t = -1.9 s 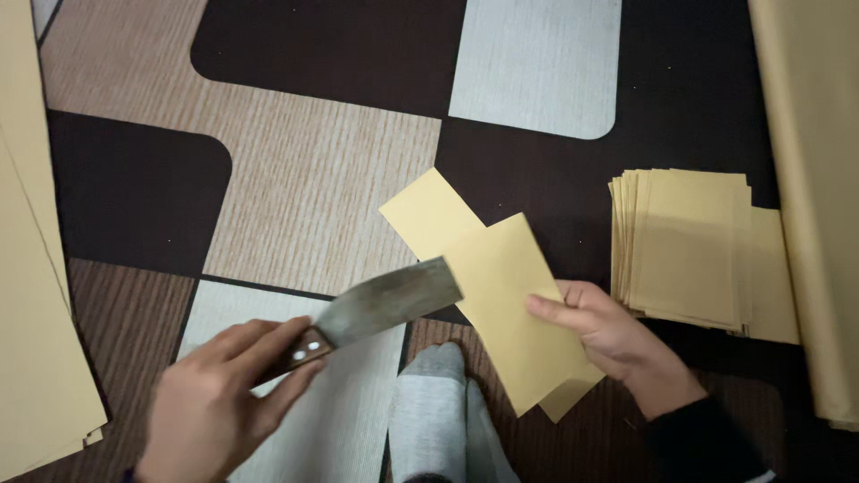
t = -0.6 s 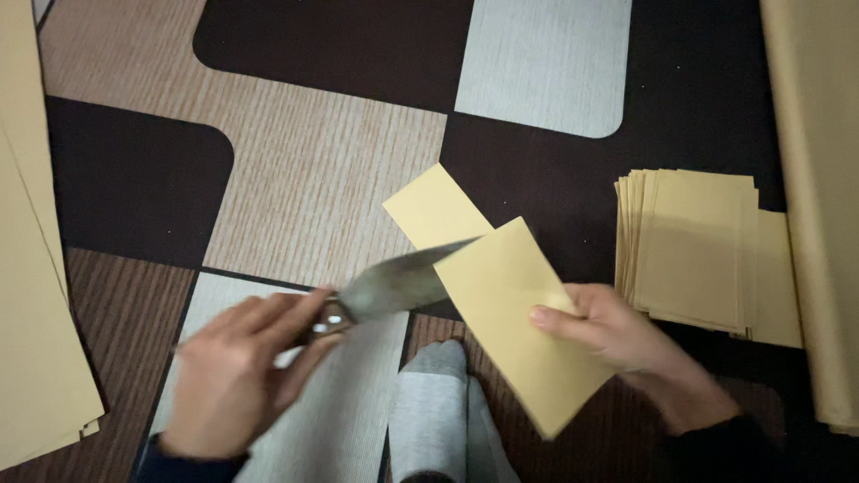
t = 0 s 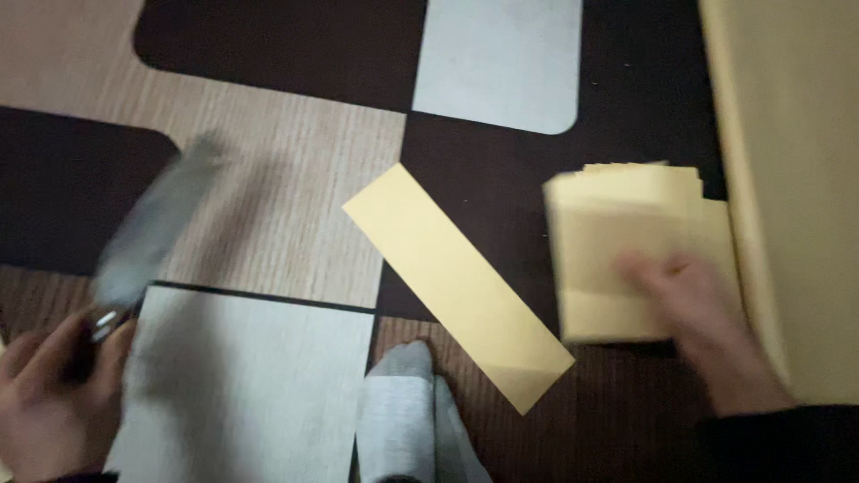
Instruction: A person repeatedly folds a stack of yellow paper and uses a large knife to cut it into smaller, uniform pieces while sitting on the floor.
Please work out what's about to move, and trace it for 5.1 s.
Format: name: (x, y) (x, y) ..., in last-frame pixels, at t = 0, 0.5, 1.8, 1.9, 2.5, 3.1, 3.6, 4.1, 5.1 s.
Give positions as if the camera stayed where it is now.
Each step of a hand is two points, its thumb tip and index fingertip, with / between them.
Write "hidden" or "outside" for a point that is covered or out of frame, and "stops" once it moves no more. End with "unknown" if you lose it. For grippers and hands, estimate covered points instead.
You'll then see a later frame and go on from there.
large knife with wooden handle: (127, 275) (100, 332) stops
folded yellow paper: (611, 255) (642, 236) stops
short yellow paper strip: (459, 284) (459, 284) (410, 297) (389, 281) (397, 280) (393, 278) (401, 280) stops
left hand: (130, 330)/(113, 318) (217, 333)/(192, 297) (322, 261)/(327, 257) (291, 255)/(282, 239) (396, 325)/(416, 285) (394, 319)/(414, 286) (412, 330)/(435, 295) (412, 333)/(436, 299) (348, 304)/(357, 266)
right hand: (619, 262)/(627, 272) (651, 235)/(708, 210) (510, 338)/(501, 335) (495, 310)/(494, 312) (459, 284)/(443, 290) (455, 289)/(445, 294) (453, 291)/(444, 290) (456, 283)/(444, 291) (453, 281)/(451, 291)

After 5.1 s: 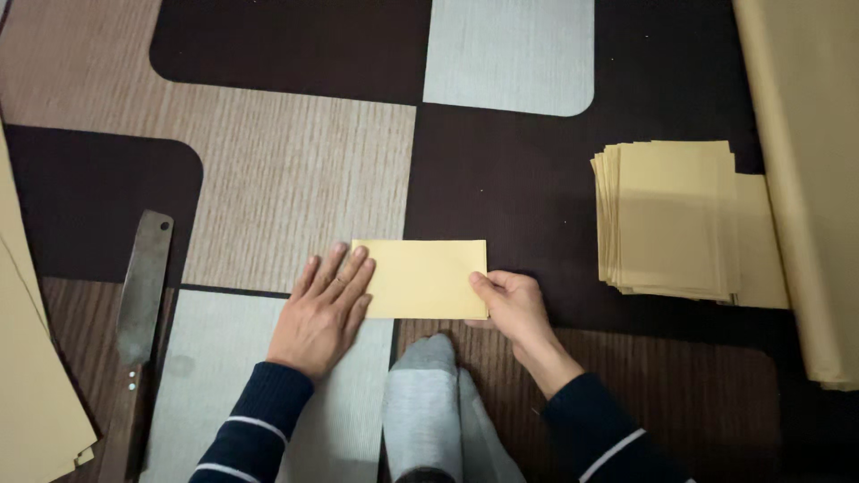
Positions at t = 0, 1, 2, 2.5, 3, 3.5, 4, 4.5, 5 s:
large knife with wooden handle: (138, 335) (138, 335) (139, 325) (331, 323) (345, 318) (383, 309) (356, 308) (368, 303) (219, 267)
short yellow paper strip: (419, 279) (442, 266) (507, 302) (538, 290) (505, 312) (512, 314) (527, 310) (519, 321) (581, 292)
left hand: (367, 299)/(374, 261) (388, 254)/(381, 252) (153, 386)/(124, 382) (280, 380)/(269, 336) (315, 366)/(298, 325) (359, 350)/(343, 310) (330, 350)/(314, 311) (347, 348)/(330, 303) (208, 319)/(190, 303)
right hand: (472, 273)/(471, 282) (495, 280)/(486, 280) (516, 283)/(492, 287) (551, 275)/(525, 276) (519, 299)/(500, 300) (520, 299)/(505, 298) (536, 294)/(523, 298) (523, 310)/(512, 315) (598, 280)/(606, 290)

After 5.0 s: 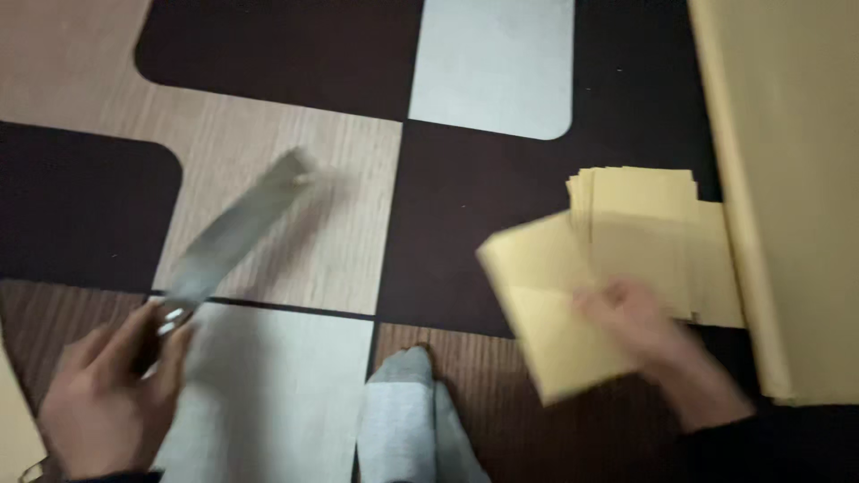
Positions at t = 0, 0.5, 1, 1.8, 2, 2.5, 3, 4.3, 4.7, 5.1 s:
large knife with wooden handle: (201, 272) (138, 338) (160, 333) stops
short yellow paper strip: (557, 306) (623, 235) (631, 236) stops
long yellow paper strip: hidden hidden outside (77, 251) (154, 276) (241, 283) (257, 287) (381, 284) (381, 285) (388, 282)
left hand: (185, 326)/(167, 309) (126, 386)/(72, 381) (55, 437)/outside (303, 314)/(305, 305) (398, 299)/(403, 301) (268, 337)/(306, 343) (203, 290)/(222, 283) (358, 320)/(391, 288) (361, 323)/(393, 293) (274, 291)/(302, 256)
right hand: (573, 294)/(581, 305) (645, 228)/(672, 242) (612, 244)/(648, 204) (361, 378)/(373, 299) (420, 326)/(421, 313) (489, 313)/(473, 311) (516, 323)/(506, 321) (497, 288)/(484, 302) stops

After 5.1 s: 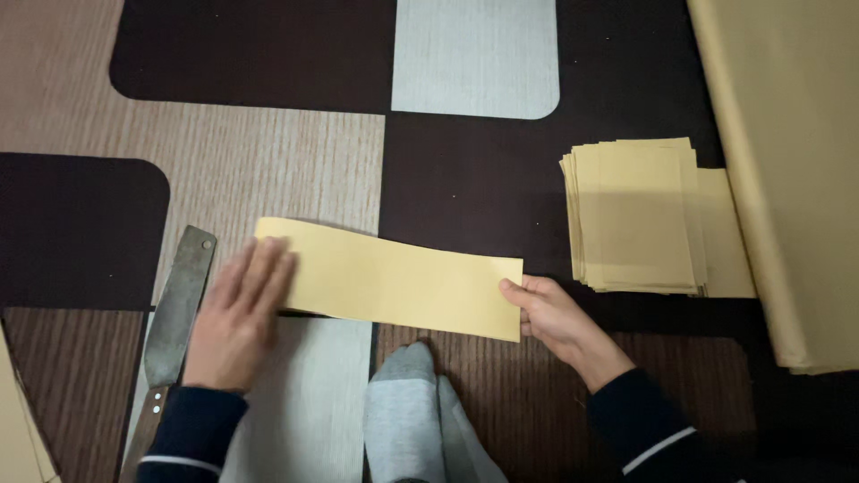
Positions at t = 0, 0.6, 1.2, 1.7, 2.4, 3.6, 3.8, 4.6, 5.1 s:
large knife with wooden handle: (166, 349) (166, 349) (166, 349) (166, 349) (166, 349) (293, 309) (296, 308) (340, 274) (322, 276)
long yellow paper strip: (387, 280) (397, 290) (409, 292) (413, 287) (434, 285) (532, 268) (531, 270) (486, 284) (490, 284)
left hand: (273, 298)/(297, 261) (268, 327)/(277, 277) (274, 293)/(284, 256) (284, 279)/(287, 244) (335, 236)/(330, 236) (254, 374)/(229, 337) (260, 373)/(235, 334) (323, 324)/(292, 283) (301, 326)/(270, 281)
right hand: (499, 281)/(491, 291) (513, 286)/(498, 293) (517, 286)/(513, 293) (521, 290)/(510, 292) (506, 293)/(539, 245) (540, 237)/(517, 247) (539, 239)/(514, 246) (486, 265)/(478, 274) (486, 269)/(482, 281)

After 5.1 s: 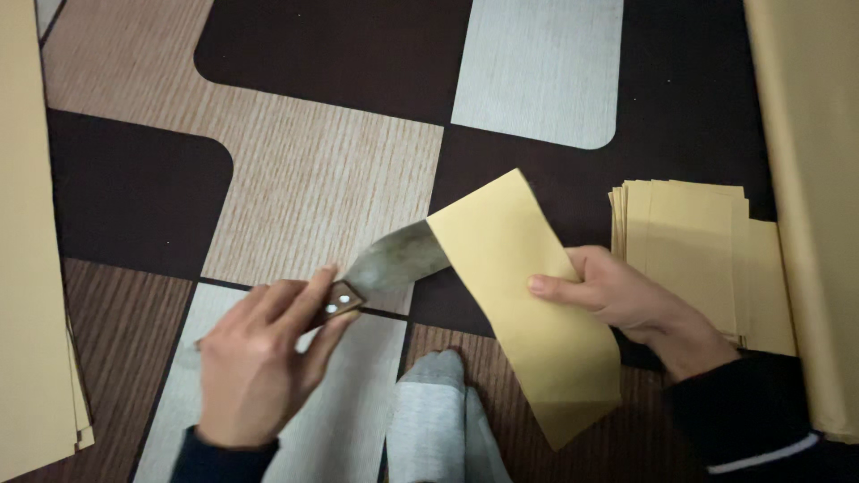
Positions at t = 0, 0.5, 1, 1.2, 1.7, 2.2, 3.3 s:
large knife with wooden handle: (378, 270) (375, 264) (367, 247) (220, 199) (220, 264) stops
long yellow paper strip: (532, 302) (526, 296) (527, 306) (551, 338) (507, 312) (491, 299) (416, 291)
short yellow paper strip: hidden hidden hidden hidden hidden (506, 210) (514, 272)
left hand: (353, 315)/(331, 268) (345, 312)/(323, 260) (322, 291)/(308, 243) (211, 261)/(187, 239) (413, 268)/(410, 260) (402, 242)/(411, 247) (443, 332)/(455, 308)
right hand: (530, 286)/(522, 298) (535, 296)/(520, 300) (534, 312)/(522, 319) (536, 305)/(524, 310) (491, 282)/(494, 277) (531, 223)/(518, 229) (475, 288)/(472, 292)

